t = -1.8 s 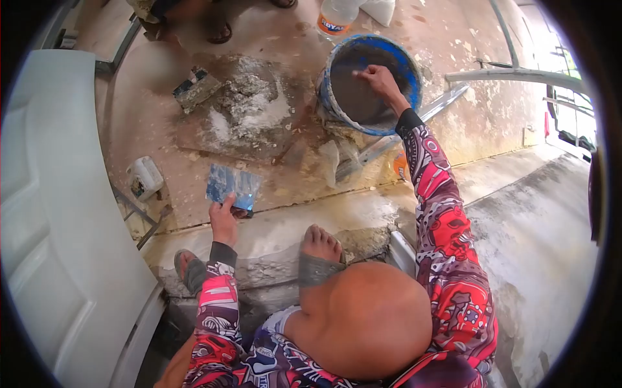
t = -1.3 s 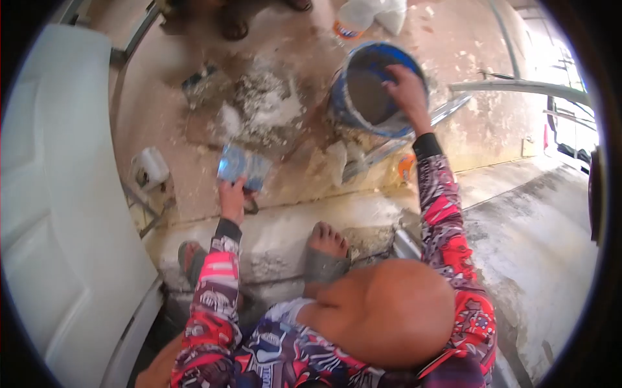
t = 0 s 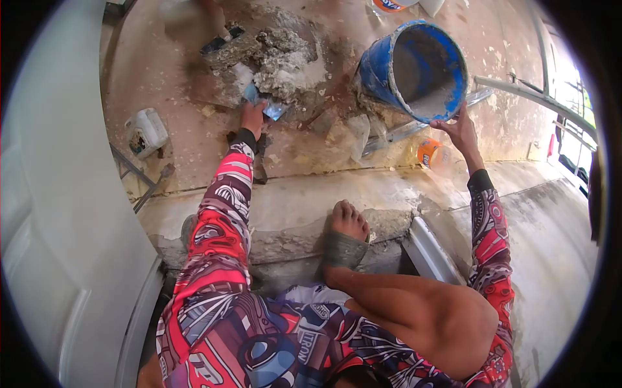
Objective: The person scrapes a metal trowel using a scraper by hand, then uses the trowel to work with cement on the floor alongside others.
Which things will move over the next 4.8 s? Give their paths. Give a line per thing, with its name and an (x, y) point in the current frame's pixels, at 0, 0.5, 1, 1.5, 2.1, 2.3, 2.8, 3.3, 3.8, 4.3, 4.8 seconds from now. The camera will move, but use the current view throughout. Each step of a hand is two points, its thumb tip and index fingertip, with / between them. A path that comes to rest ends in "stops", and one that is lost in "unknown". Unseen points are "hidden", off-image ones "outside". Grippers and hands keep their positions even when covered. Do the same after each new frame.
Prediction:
blue metal scraper: (263, 102) (291, 70) (282, 98) (284, 124) (308, 118) (309, 99) (276, 86) (272, 86) (284, 90) (261, 110) (259, 80)
left hand: (262, 99)/(262, 104) (289, 85)/(286, 83) (281, 104)/(277, 102) (284, 127)/(283, 130) (310, 117)/(309, 115) (303, 94)/(307, 93) (282, 85)/(278, 88) (282, 98)/(277, 99) (295, 106)/(291, 100) (260, 110)/(264, 113) (263, 91)/(259, 90)

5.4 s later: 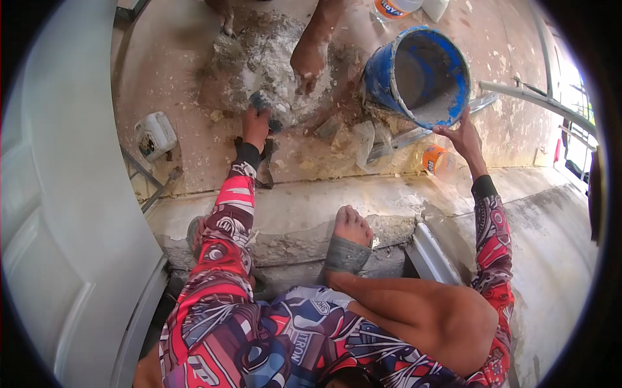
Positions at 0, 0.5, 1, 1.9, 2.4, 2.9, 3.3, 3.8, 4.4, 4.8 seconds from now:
blue metal scraper: (263, 110) (267, 78) (279, 87) (286, 123) (277, 67) (302, 87) (277, 113) (257, 81) (292, 90) (273, 94)
left hand: (268, 110)/(266, 111) (276, 86)/(272, 89) (288, 102)/(287, 98) (285, 123)/(286, 124) (288, 82)/(283, 83) (300, 104)/(297, 102) (274, 122)/(271, 123) (260, 87)/(257, 89) (288, 102)/(286, 101) (271, 105)/(266, 108)

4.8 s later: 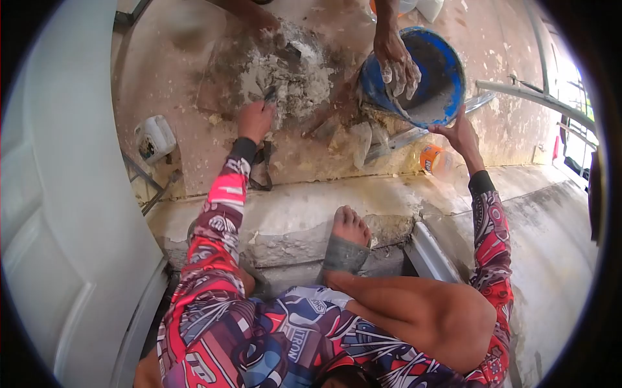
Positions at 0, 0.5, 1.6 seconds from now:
blue metal scraper: (270, 96) (278, 111) (275, 110)
left hand: (269, 107)/(263, 110) (279, 109)/(279, 108) (280, 108)/(279, 118)

